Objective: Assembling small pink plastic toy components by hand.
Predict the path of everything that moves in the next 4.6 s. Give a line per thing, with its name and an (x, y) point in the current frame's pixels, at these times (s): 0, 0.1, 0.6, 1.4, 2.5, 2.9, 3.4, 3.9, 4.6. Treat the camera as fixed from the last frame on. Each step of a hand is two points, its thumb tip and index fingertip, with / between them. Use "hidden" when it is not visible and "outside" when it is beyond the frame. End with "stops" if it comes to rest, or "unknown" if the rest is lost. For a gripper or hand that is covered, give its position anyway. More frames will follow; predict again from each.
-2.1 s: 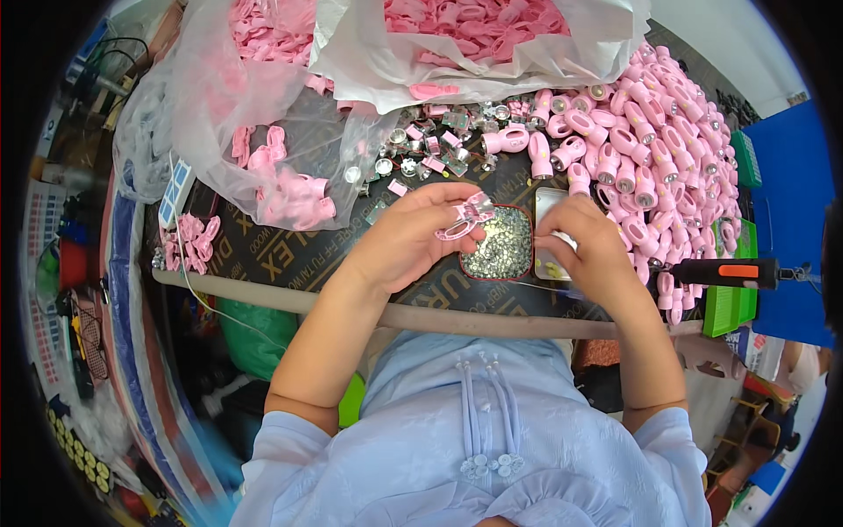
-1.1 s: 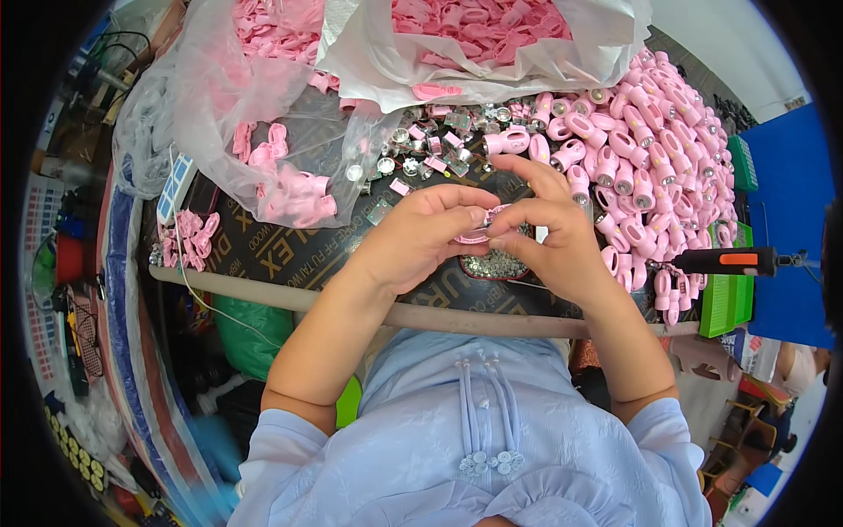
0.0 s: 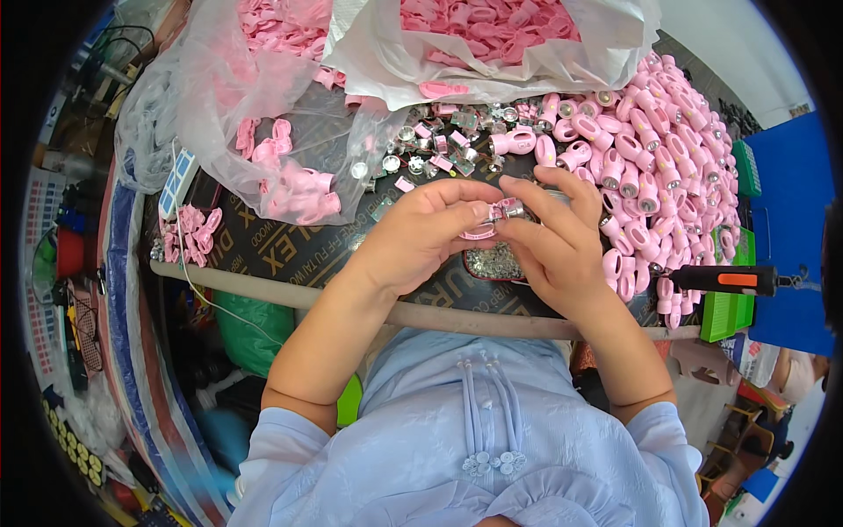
pink shell half with light module: (490, 219) (490, 221) (482, 218) (466, 209) (432, 209) (420, 202) (425, 223) (453, 233) (444, 225)
small yellow switch: hidden hidden hidden hidden (437, 219) (425, 213) hidden hidden (469, 231)
left hand: (484, 205)/(501, 198) (486, 207)/(504, 201) (475, 200)/(495, 190) (454, 200)/(472, 189) (432, 232)/(433, 188) (421, 224)/(418, 181) (445, 244)/(440, 187) (458, 248)/(455, 189) (456, 242)/(450, 177)
right hand: (514, 236)/(511, 226) (509, 237)/(509, 226) (513, 243)/(502, 226) (538, 73)/(532, 57) (497, 89)/(489, 68) (498, 86)/(490, 76) (479, 225)/(468, 183) (481, 241)/(469, 198) (486, 229)/(481, 188)

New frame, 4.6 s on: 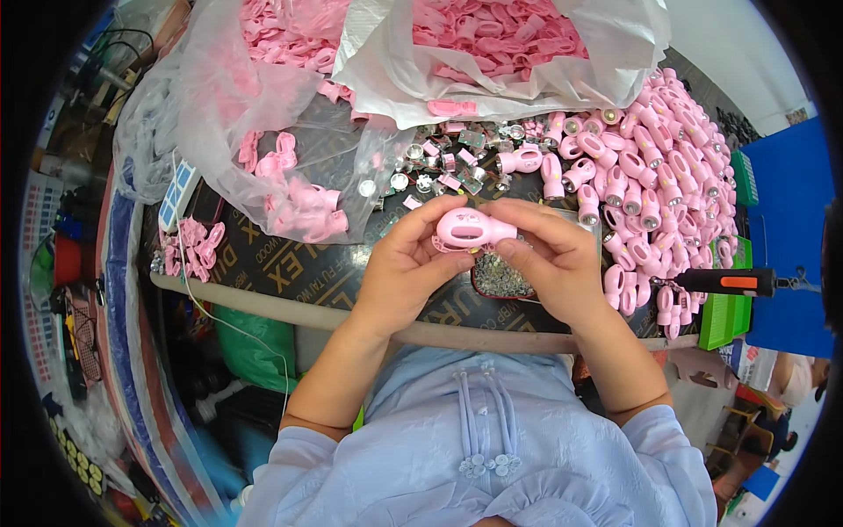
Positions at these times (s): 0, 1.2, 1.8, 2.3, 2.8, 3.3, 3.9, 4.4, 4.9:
pink shell half with light module: (454, 246) (471, 252) (471, 256) (492, 249) (541, 234) (556, 236) (540, 245) (540, 244) (539, 251)
small yellow switch: (479, 253) (484, 253) (494, 251) (502, 249) (553, 235) (567, 237) (550, 242) (551, 244) (550, 252)
pink shell cover: (476, 229) (472, 237) (471, 240) (493, 233) (545, 220) (562, 222) (545, 229) (545, 229) (542, 236)
left hand: (467, 264)/(460, 199) (461, 256)/(468, 208) (463, 260)/(471, 213) (458, 239)/(482, 209) (499, 237)/(511, 217) (506, 253)/(506, 250) (495, 235)/(502, 229) (499, 238)/(506, 229) (525, 259)/(536, 199)
right hand: (497, 252)/(492, 211) (490, 263)/(484, 220) (490, 265)/(482, 230) (504, 261)/(503, 218) (543, 247)/(553, 207) (560, 249)/(574, 210) (544, 256)/(555, 214) (542, 253)/(559, 214) (547, 256)/(558, 222)

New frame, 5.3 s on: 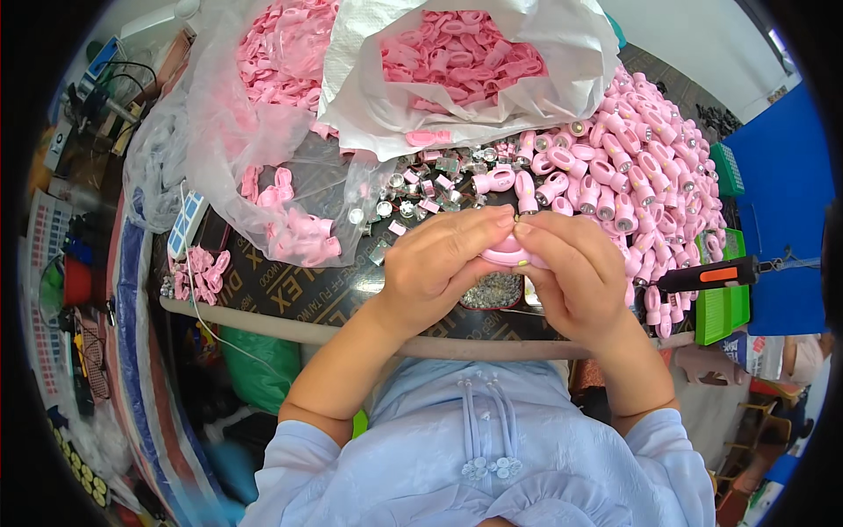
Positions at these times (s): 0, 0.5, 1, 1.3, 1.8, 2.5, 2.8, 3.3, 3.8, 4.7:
pink shell half with light module: (508, 260) (509, 254) (511, 262) (496, 247) (479, 247) hidden hidden hidden hidden hidden
pink shell cover: (508, 246) (509, 238) (511, 250) (496, 238) (480, 239) hidden hidden hidden hidden hidden
wired battery and reflector module: hidden hidden hidden hidden hidden hidden (421, 247) (436, 229) (486, 212) (471, 214)
wired battery and reflector module: hidden hidden hidden hidden hidden hidden hidden hidden (441, 228) (420, 235)
left hand: (501, 263)/(507, 222) (490, 261)/(469, 246) (494, 275)/(503, 221) (494, 264)/(491, 232) (477, 249)/(481, 241) (413, 268)/(419, 242) (409, 228)/(407, 219) (375, 194)/(396, 202) (376, 191)/(395, 185) (470, 298)/(484, 282)
right hand: (530, 261)/(529, 232) (522, 257)/(525, 224) (515, 272)/(518, 232) (502, 254)/(502, 232) (495, 238)/(494, 238) (619, 126)/(625, 110) (489, 244)/(487, 216) (447, 259)/(436, 215) (476, 221)/(479, 202) (475, 227)/(476, 198)

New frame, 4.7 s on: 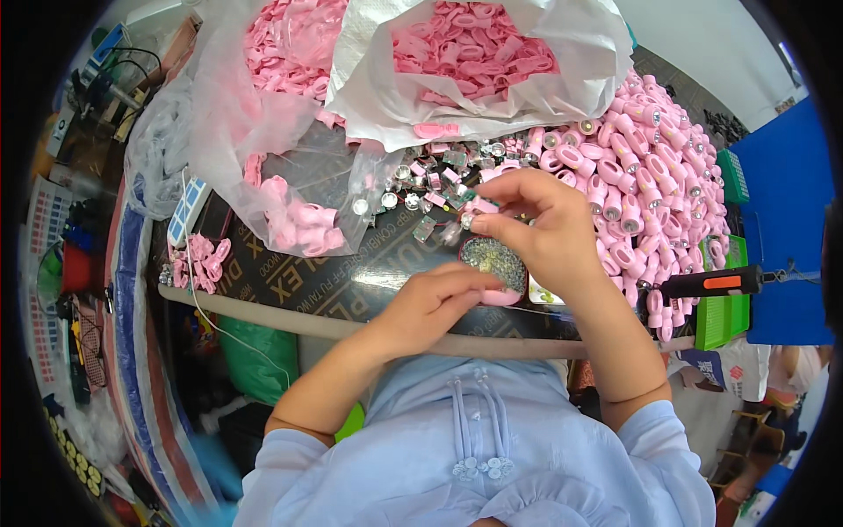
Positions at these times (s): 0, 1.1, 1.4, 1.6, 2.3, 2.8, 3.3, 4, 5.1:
wired battery and reflector module: (479, 208) (473, 259) (477, 259) (480, 261) (477, 244) (475, 251) (480, 253) (471, 260) (465, 259)
pink shell half: (498, 298) (467, 271) (468, 265) (470, 268) (460, 256) (451, 262) (454, 259) (459, 269) (460, 262)
left hand: (475, 293)/(489, 278) (457, 276)/(453, 258) (453, 273)/(448, 257) (456, 272)/(451, 253) (463, 272)/(466, 230) (461, 269)/(462, 253) (464, 268)/(463, 259) (459, 274)/(454, 266) (461, 274)/(463, 246)
right hand: (483, 222)/(486, 193) (484, 273)/(477, 253) (478, 284)/(479, 249) (481, 276)/(484, 251) (499, 240)/(488, 242) (495, 245)/(486, 246) (499, 248)/(489, 250) (480, 265)/(479, 264) (471, 267)/(475, 260)

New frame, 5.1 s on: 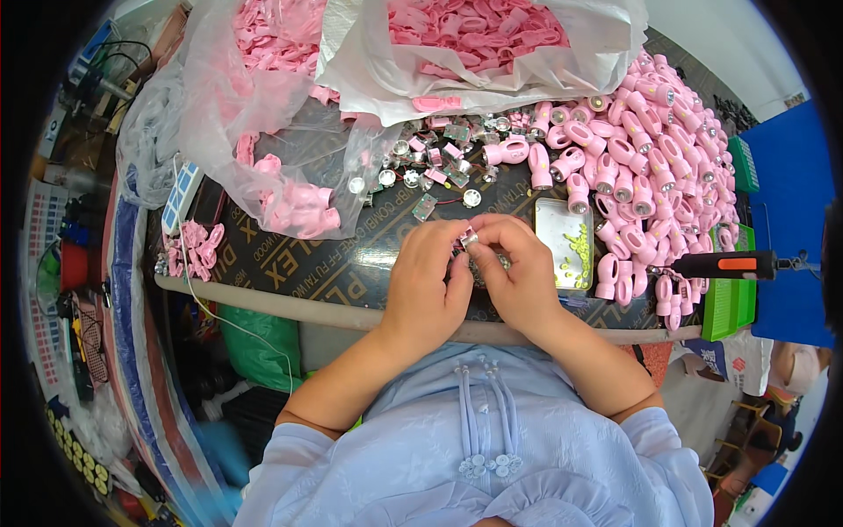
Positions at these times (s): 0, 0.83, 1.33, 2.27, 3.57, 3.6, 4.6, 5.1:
wired battery and reflector module: (466, 240) (467, 230) (479, 234) (477, 225) (423, 222) (421, 223) hidden hidden
pink shell half: (461, 244) (458, 234) (471, 237) (469, 230) (416, 227) (414, 228) (453, 246) (449, 245)
small yellow switch: hidden hidden (522, 237) hidden (424, 236) (422, 237) hidden hidden
left hand: (462, 256)/(464, 227) (469, 237)/(470, 219) (466, 229)/(475, 219) (464, 225)/(469, 218) (423, 256)/(416, 207) (422, 255)/(416, 208) (455, 261)/(447, 203) (446, 258)/(445, 202)
right hand: (473, 249)/(477, 241) (571, 237)/(573, 231) (527, 242)/(527, 229) (494, 248)/(483, 237) (486, 43)/(476, 19) (488, 47)/(481, 22) (471, 260)/(472, 215) (475, 263)/(469, 219)

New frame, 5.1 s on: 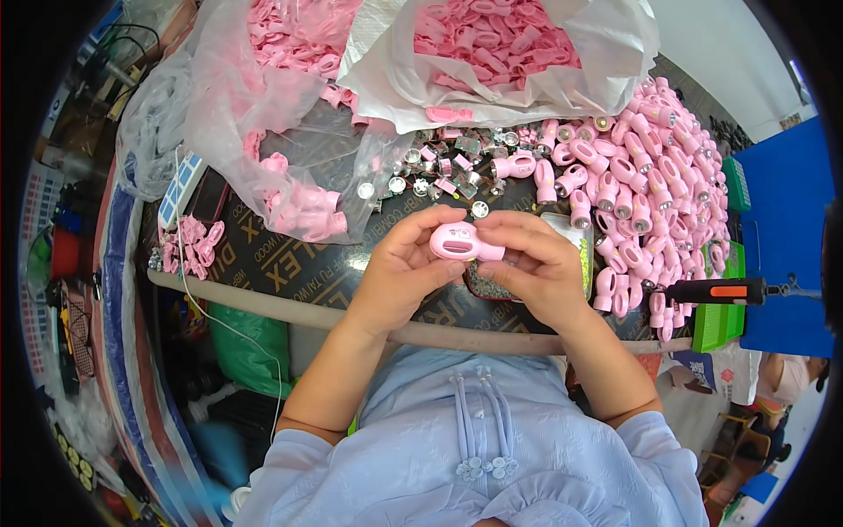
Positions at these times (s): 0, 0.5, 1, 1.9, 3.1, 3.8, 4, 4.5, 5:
pink shell half: (461, 254) (467, 255) (477, 255) (543, 239) (533, 247) (532, 249) (533, 248) (530, 258) (506, 245)
small yellow switch: hidden (478, 257) (489, 257) (552, 244) (542, 247) (541, 248) (543, 248) (536, 256) hidden
pink shell cover: (466, 241) (469, 240) (479, 242) (548, 228) (538, 233) (537, 236) (537, 234) (533, 243) (508, 234)
left hand: (458, 267)/(458, 212) (453, 256)/(460, 210) (443, 243)/(466, 219) (503, 261)/(500, 259) (489, 235)/(496, 229) (492, 240)/(501, 234) (494, 245)/(502, 233) (511, 268)/(531, 221) (505, 238)/(504, 238)
right hand: (485, 273)/(482, 231) (483, 269)/(477, 228) (490, 267)/(485, 226) (548, 255)/(557, 216) (538, 261)/(545, 217) (539, 261)/(542, 218) (539, 256)/(547, 220) (539, 268)/(547, 230) (520, 233)/(514, 229)

